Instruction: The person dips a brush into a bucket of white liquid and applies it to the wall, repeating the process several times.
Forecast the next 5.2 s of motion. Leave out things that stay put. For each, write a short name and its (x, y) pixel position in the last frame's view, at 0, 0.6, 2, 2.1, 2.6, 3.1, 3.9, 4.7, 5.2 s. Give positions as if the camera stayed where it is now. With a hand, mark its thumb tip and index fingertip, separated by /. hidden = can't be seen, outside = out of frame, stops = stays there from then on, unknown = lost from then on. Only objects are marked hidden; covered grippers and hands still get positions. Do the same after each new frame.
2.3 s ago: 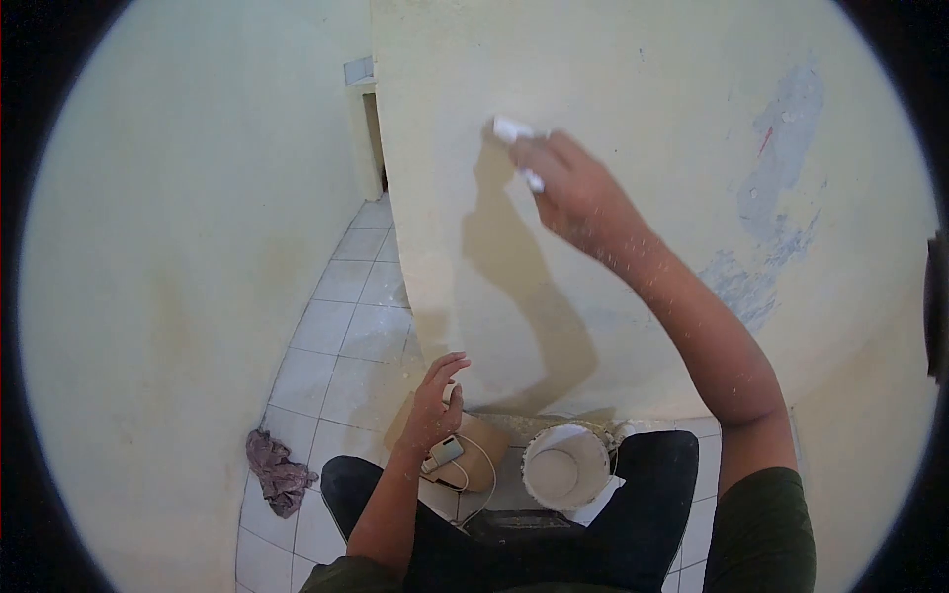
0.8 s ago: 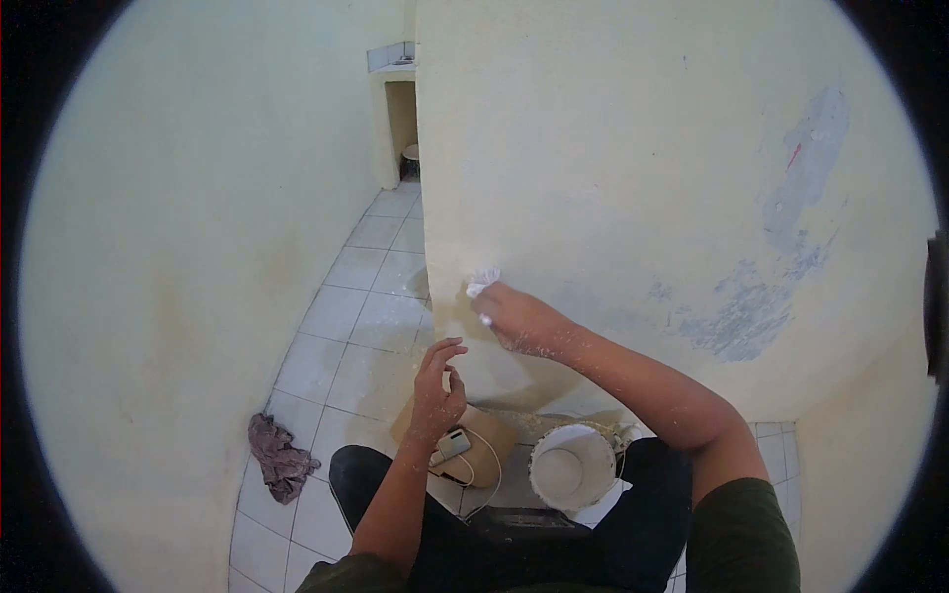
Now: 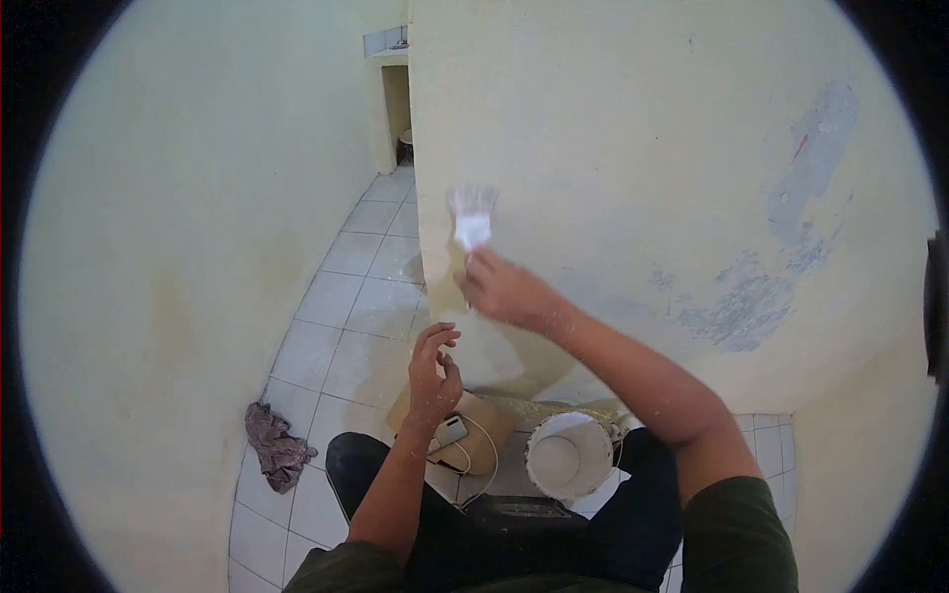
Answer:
white paint brush: (473, 230) (499, 155) (459, 120) (456, 184) (454, 248) (444, 128) (455, 130) (455, 305) (456, 63)
left hand: (446, 361)/(456, 335) (443, 360)/(454, 332) (452, 361)/(463, 334) (450, 360)/(460, 334) (444, 362)/(452, 333) (443, 359)/(451, 329) (432, 359)/(434, 327) (432, 361)/(433, 328) (442, 357)/(444, 325)
right hand: (478, 296)/(467, 276) (519, 197)/(498, 169) (454, 193)/(449, 179) (454, 254)/(445, 239) (475, 274)/(453, 257) (438, 203)/(429, 190) (469, 174)/(452, 147) (466, 327)/(449, 314) (439, 138)/(431, 124)

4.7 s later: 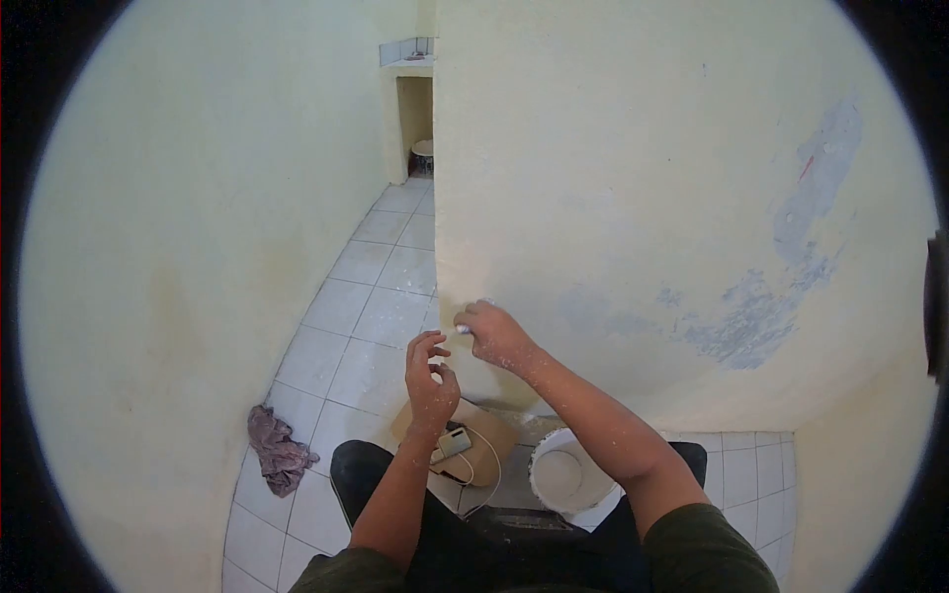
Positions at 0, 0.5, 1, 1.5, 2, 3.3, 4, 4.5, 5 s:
white paint brush: (467, 317) (484, 83) (472, 313) (492, 164) (491, 254) (501, 298) (494, 48) (490, 324) (477, 12)
left hand: (443, 371)/(446, 339) (453, 367)/(457, 337) (427, 357)/(423, 336) (451, 359)/(455, 339) (462, 364)/(468, 343) (464, 365)/(469, 343) (463, 363)/(469, 342) (453, 364)/(458, 341) (463, 360)/(468, 339)
right hand: (477, 339)/(461, 326) (464, 154)/(458, 141) (472, 352)/(461, 342) (501, 217)/(487, 193) (494, 307)/(487, 295) (505, 335)/(493, 323) (487, 105)/(477, 91) (495, 341)/(482, 327) (484, 79)/(454, 60)

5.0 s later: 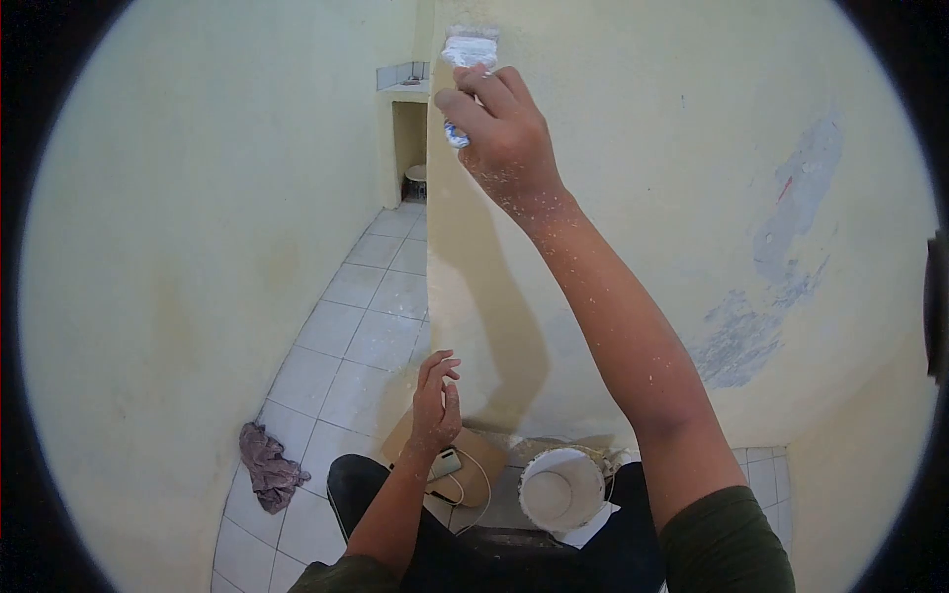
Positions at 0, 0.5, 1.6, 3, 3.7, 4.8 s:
white paint brush: (469, 58) (468, 335) (480, 421) (536, 499) (551, 478) (539, 498)
left hand: (453, 381)/(457, 361) (444, 384)/(449, 367) (457, 384)/(455, 364) (537, 473)/(547, 463) (531, 474)/(542, 464) (547, 475)/(555, 459)
right hand: (474, 122)/(447, 105) (466, 372)/(460, 364) (499, 435)/(491, 424) (541, 499)/(538, 505) (550, 488)/(548, 482) (545, 506)/(547, 507)

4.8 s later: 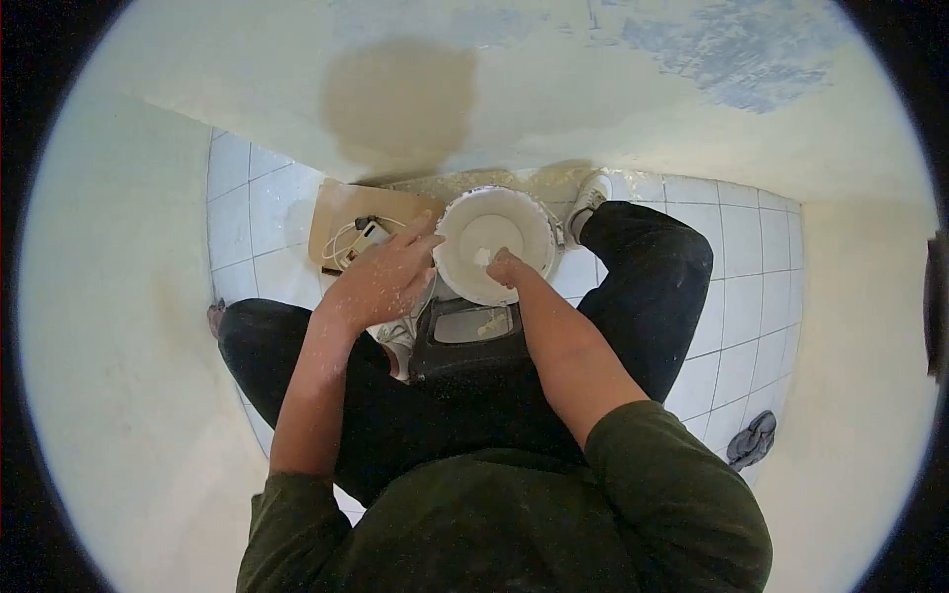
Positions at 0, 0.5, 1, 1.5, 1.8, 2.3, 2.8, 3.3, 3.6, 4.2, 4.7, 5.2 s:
white paint brush: (486, 258) (483, 279) (500, 274) (502, 270) (504, 278) (499, 278) (502, 269) (500, 270) (496, 272) (497, 264) (480, 201) (360, 14)
white paint bucket: (497, 245) (497, 245) (490, 253) (492, 253) (492, 253) (492, 254) (493, 254) (493, 255) (494, 256) (488, 260) (483, 265) (466, 258)
left hand: (424, 273)/(435, 240) (434, 296)/(436, 259) (440, 302)/(444, 267) (447, 305)/(448, 272) unknown
right hand: (494, 269)/(501, 266) (485, 295)/(498, 274) (503, 290)/(508, 284) (506, 290)/(508, 287) (508, 296)/(514, 275) (507, 293)/(508, 290) (506, 289)/(512, 283) (501, 284)/(511, 271) (502, 275)/(518, 271) (510, 271)/(526, 270) (516, 217)/(517, 228) (397, 90)/(395, 116)

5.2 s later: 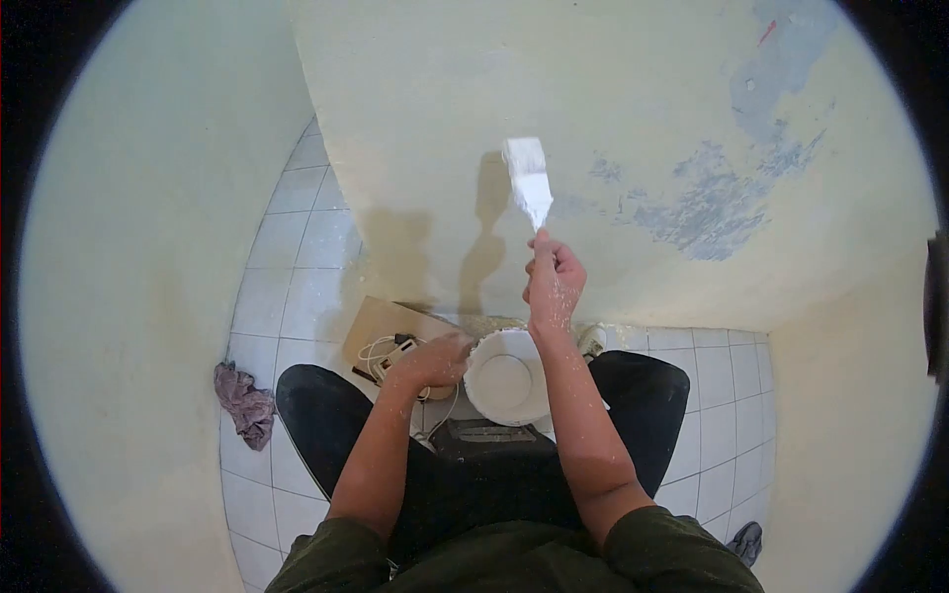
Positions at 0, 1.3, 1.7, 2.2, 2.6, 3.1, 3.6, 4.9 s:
white paint brush: (529, 184) (390, 264) (349, 159) (355, 129) (381, 260) (332, 131) (365, 216) (371, 239)
left hand: (471, 361)/(471, 345) (348, 308)/(349, 296) (349, 310)/(350, 296) (353, 309)/(355, 294) stops
right hand: (541, 234)/(530, 248) (387, 281)/(380, 300) (347, 177)/(335, 204) (349, 180)/(339, 212) (381, 280)/(377, 302) (332, 166)/(322, 205) (364, 244)/(368, 265) (371, 265)/(378, 286)

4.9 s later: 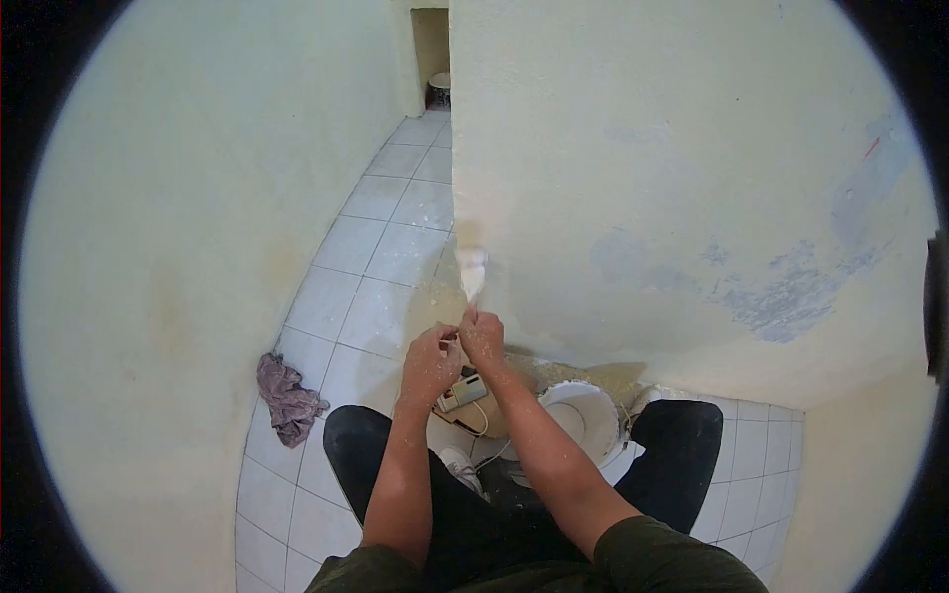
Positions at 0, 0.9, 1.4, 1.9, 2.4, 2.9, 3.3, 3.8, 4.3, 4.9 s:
white paint brush: (472, 277) (489, 214) (487, 318) (493, 165) (485, 311) (501, 209) (503, 260) (502, 306) (507, 169) (483, 324)
right hand: (469, 304)/(470, 326) (477, 255)/(475, 279) (479, 328)/(477, 344) (481, 219)/(466, 261) (480, 326)/(480, 343) (495, 247)/(480, 282) (495, 294)/(493, 312) (498, 318)/(497, 335) (493, 220)/(479, 263) (469, 336)/(473, 345)

